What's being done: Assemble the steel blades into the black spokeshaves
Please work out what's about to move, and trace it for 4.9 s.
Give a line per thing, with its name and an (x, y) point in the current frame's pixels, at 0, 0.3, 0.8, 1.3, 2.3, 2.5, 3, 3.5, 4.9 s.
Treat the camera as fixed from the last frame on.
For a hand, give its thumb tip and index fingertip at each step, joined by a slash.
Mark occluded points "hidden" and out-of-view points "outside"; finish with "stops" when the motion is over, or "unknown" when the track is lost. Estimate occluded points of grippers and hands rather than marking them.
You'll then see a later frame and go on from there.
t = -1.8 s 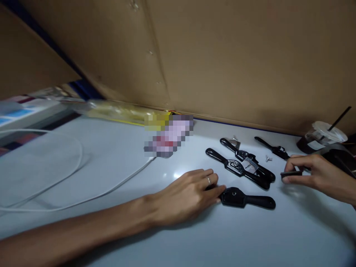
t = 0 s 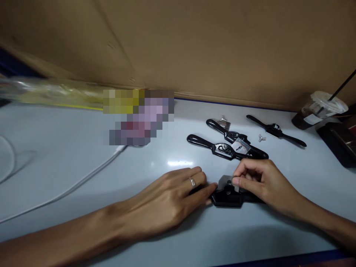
silver thumb screw: (262, 138) (262, 138) (262, 138) (262, 138) (262, 134) (245, 163) (231, 190) (229, 189) (227, 190)
right hand: (233, 180)/(237, 188) (234, 178)/(239, 189) (233, 179)/(238, 190) (231, 180)/(234, 184) (260, 140)/(263, 142) (248, 164)/(252, 167) (244, 187)/(238, 196) (250, 189)/(239, 202) (223, 190)/(228, 195)

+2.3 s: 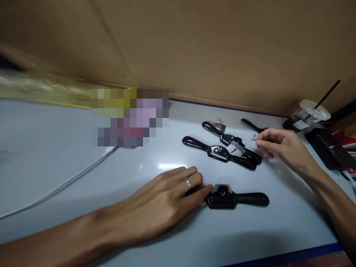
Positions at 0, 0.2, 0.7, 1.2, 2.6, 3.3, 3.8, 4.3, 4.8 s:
silver thumb screw: (255, 138) (239, 166) (224, 192) (222, 191) (221, 193) (222, 189) (222, 194) (223, 191) (223, 195)
right hand: (253, 143)/(255, 146) (242, 167)/(245, 170) (237, 189)/(231, 198) (243, 191)/(232, 204) (217, 192)/(221, 197) (225, 177)/(230, 195) (220, 188)/(223, 194) (230, 180)/(234, 197) (239, 187)/(222, 195)

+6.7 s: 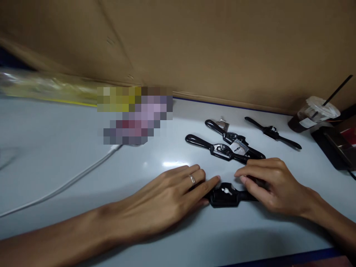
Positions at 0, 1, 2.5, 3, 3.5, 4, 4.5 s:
left hand: (207, 193)/(219, 178) (203, 196)/(212, 189) (207, 194)/(219, 179) (208, 193)/(219, 181) (208, 193)/(217, 183) stops
right hand: (242, 176)/(236, 183) (246, 189)/(244, 200) (245, 192)/(221, 194) (244, 192)/(232, 200) (244, 191)/(232, 199) (245, 185)/(237, 196) (242, 187)/(226, 187)

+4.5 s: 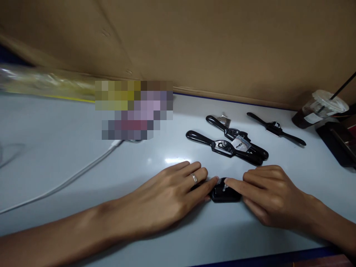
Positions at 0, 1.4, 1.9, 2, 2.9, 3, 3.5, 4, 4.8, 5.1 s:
right hand: (245, 185)/(228, 184) (244, 182)/(242, 191) (245, 183)/(245, 194) (245, 183)/(245, 194) (227, 188)/(234, 190) (226, 185)/(236, 192) (227, 181)/(235, 199) (249, 157)/(257, 176) (242, 166)/(243, 172) (256, 145)/(257, 146)

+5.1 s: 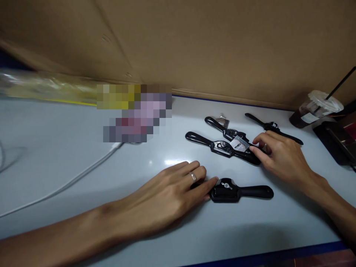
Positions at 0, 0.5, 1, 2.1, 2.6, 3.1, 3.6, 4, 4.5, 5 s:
black spokeshave with cap: (225, 192) (225, 190) (231, 160) (254, 133) stops
slotted steel blade: (226, 182) (226, 182) (232, 153) hidden hidden hidden hidden hidden hidden hidden
silver thumb screw: (226, 186) (227, 186) (233, 159) (258, 129) stops
black spokeshave body: (222, 148) (222, 148) (222, 148) (230, 199) (230, 206) stops
slotted steel blade: (240, 144) (240, 144) (240, 144) (240, 144) (231, 159) (229, 159) (226, 160) (226, 160) (225, 168) (239, 176)
left hand: (206, 189)/(217, 181) (206, 187)/(217, 179) (190, 170)/(210, 148) (196, 187)/(220, 185) (198, 191)/(220, 191) stops
right hand: (254, 145)/(255, 145) (234, 203)/(241, 190) (251, 166)/(250, 167) (252, 153)/(237, 146) (233, 168)/(235, 160) (241, 161)/(224, 150) (242, 169)/(229, 165) (245, 162)/(235, 152) (244, 179)/(221, 168) (239, 177)/(231, 167)

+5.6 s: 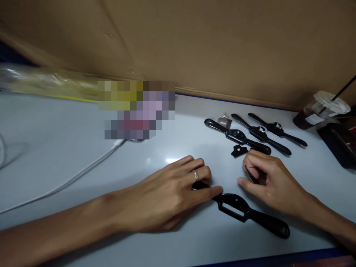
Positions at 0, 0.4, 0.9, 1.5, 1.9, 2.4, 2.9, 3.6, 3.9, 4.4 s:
black spokeshave body: (234, 206) (234, 206) (235, 202) stops
slotted steel blade: (251, 174) (241, 179) (233, 187) (235, 194) stops
small black cap plate: (239, 151) (239, 151) (239, 151) (239, 151) (239, 151) (239, 151) (238, 151) (240, 175) (240, 173) (234, 199)
left hand: (198, 191)/(222, 191) (199, 190)/(222, 190) (205, 192)/(219, 189) (202, 192)/(220, 187) (204, 192)/(220, 188) (202, 192)/(219, 188) stops
right hand: (243, 176)/(261, 179) (241, 175)/(241, 164) (233, 184)/(244, 194) (235, 185)/(250, 197) (234, 186)/(247, 197) (267, 139)/(264, 148) (254, 158)/(238, 151) (242, 171)/(245, 174) (243, 172)/(251, 179) (244, 175)/(248, 189)

